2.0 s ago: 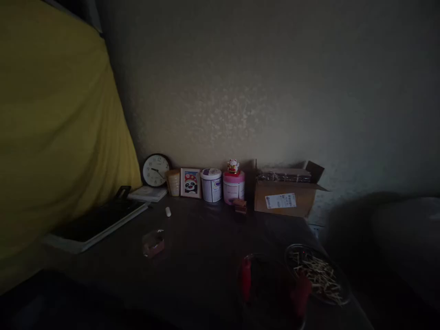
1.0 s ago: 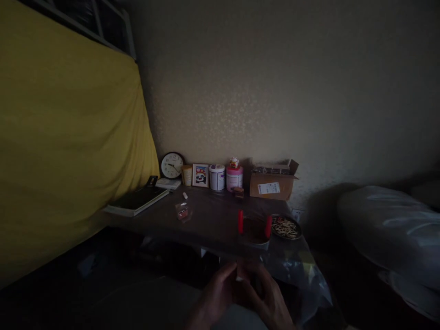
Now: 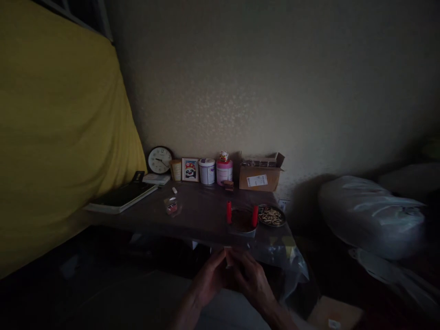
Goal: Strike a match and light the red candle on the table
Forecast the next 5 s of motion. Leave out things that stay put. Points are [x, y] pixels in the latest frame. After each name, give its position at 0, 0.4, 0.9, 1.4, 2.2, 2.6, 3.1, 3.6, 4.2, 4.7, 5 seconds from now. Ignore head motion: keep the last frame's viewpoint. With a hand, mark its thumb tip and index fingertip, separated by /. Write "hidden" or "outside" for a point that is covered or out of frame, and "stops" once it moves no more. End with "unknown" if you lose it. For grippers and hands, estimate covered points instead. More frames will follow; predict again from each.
small reddish-brown matchbox: [229, 258] [231, 260] [230, 260] [232, 276] [230, 280] [229, 280] [228, 274] [228, 275] [230, 267] [228, 262] [228, 260]
left hand: [225, 251]/[235, 250] [227, 253]/[237, 250] [227, 253]/[234, 250] [231, 260]/[238, 261] [232, 265]/[237, 266] [231, 264]/[237, 263] [228, 261]/[235, 258] [230, 263]/[237, 259] [226, 256]/[231, 246] [222, 252]/[230, 249] [222, 251]/[227, 243]
right hand: [236, 267]/[228, 253] [237, 267]/[230, 255] [235, 268]/[230, 259] [241, 260]/[235, 260] [240, 269]/[237, 269] [242, 270]/[238, 269] [247, 266]/[241, 268] [246, 266]/[240, 268] [248, 256]/[245, 257] [246, 255]/[249, 256] [245, 255]/[245, 255]

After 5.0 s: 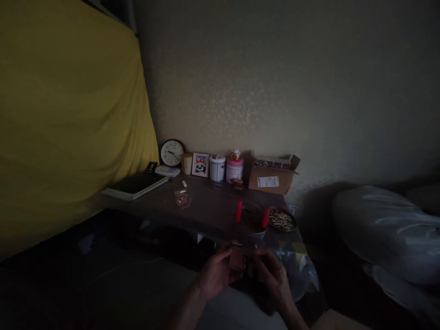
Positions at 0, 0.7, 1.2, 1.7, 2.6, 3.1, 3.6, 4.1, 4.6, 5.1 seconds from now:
left hand: [231, 249]/[236, 242] [230, 247]/[236, 239] [233, 249]/[240, 249] [234, 251]/[239, 251] [234, 251]/[239, 250] [233, 250]/[240, 252] [242, 262]/[242, 249] [243, 262]/[242, 251] [244, 262]/[242, 254] [244, 261]/[242, 255]
right hand: [255, 256]/[254, 257] [239, 270]/[242, 247] [240, 268]/[242, 251] [242, 267]/[241, 254] [244, 267]/[241, 254] [246, 265]/[243, 255] [247, 262]/[245, 252] stops

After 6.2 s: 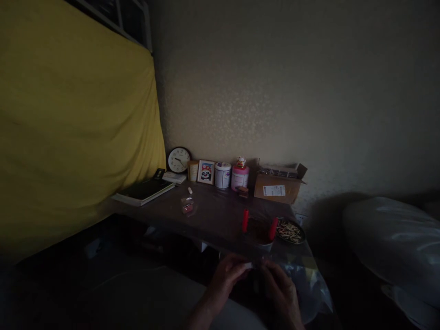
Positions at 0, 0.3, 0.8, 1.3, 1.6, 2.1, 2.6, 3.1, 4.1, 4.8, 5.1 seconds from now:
small reddish-brown matchbox: [245, 267] [246, 267] [246, 265] [243, 259] [245, 256] [244, 257] [245, 258] [234, 243] [216, 222] stops
wooden match: [258, 266] [258, 266] hidden hidden hidden hidden [267, 256] [274, 252] [263, 239] [254, 215] [251, 211]
left hand: [245, 265]/[248, 261] [246, 266]/[249, 262] [246, 265]/[249, 258] [243, 258]/[245, 255] [244, 256]/[248, 255] [242, 256]/[246, 252] [244, 256]/[244, 254] [232, 242]/[233, 240] [216, 224]/[215, 223] stops
right hand: [262, 269]/[259, 264] [261, 269]/[256, 266] [261, 269]/[256, 265] [261, 260]/[258, 256] [259, 261]/[255, 254] [265, 262]/[258, 254] [272, 259]/[266, 253] [284, 256]/[278, 253] [270, 242]/[267, 241] [260, 220]/[260, 221] [256, 215]/[256, 218]

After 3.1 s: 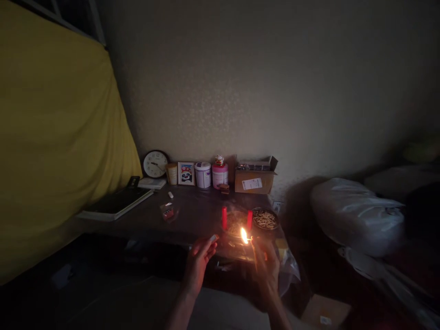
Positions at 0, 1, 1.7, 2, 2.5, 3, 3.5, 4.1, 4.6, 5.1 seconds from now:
small reddish-brown matchbox: [212, 240] [196, 223] stops
wooden match: [249, 241] [240, 231] [230, 210] [228, 207] [227, 207] [226, 208] [227, 207] [252, 220] [273, 231] hidden
left hand: [210, 240]/[213, 237] [195, 225]/[195, 224] stops
right hand: [256, 243]/[252, 241] [245, 233]/[243, 233] [236, 214]/[236, 215] [232, 210]/[232, 213] [231, 210]/[232, 212] [230, 210]/[231, 212] [231, 210]/[232, 212] [248, 241]/[248, 246] [274, 231]/[275, 232] [269, 221]/[269, 220]

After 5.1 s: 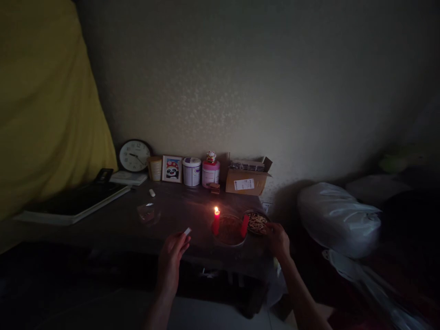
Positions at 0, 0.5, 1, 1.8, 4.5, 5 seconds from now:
small reddish-brown matchbox: [186, 233] [198, 241] [224, 269] [223, 270] hidden hidden
left hand: [184, 235]/[184, 232] [195, 241]/[196, 239] [223, 271]/[221, 264] [224, 276]/[223, 265] unknown
right hand: [264, 227]/[264, 225] [223, 265]/[218, 271] [228, 275]/[225, 265] [226, 279]/[224, 267] unknown

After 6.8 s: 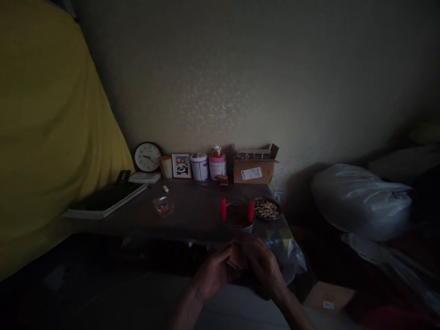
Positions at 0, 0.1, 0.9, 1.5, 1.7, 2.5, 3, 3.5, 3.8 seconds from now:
small reddish-brown matchbox: [235, 259] [237, 262] [232, 268] [229, 268] [230, 268] [230, 267] [227, 263] [225, 261] [224, 259]
left hand: [231, 247]/[238, 245] [232, 249]/[240, 249] [231, 255]/[236, 260] [229, 256]/[238, 249] [229, 256]/[239, 249] [230, 257]/[240, 250] [226, 255]/[236, 247] [225, 246]/[234, 244] [224, 244]/[230, 242]
right hand: [246, 250]/[239, 247] [246, 249]/[239, 247] [242, 258]/[238, 263] [244, 258]/[238, 261] [243, 259]/[237, 260] [241, 259]/[237, 263] [248, 256]/[239, 256] [247, 255]/[239, 254] [241, 255]/[240, 256]

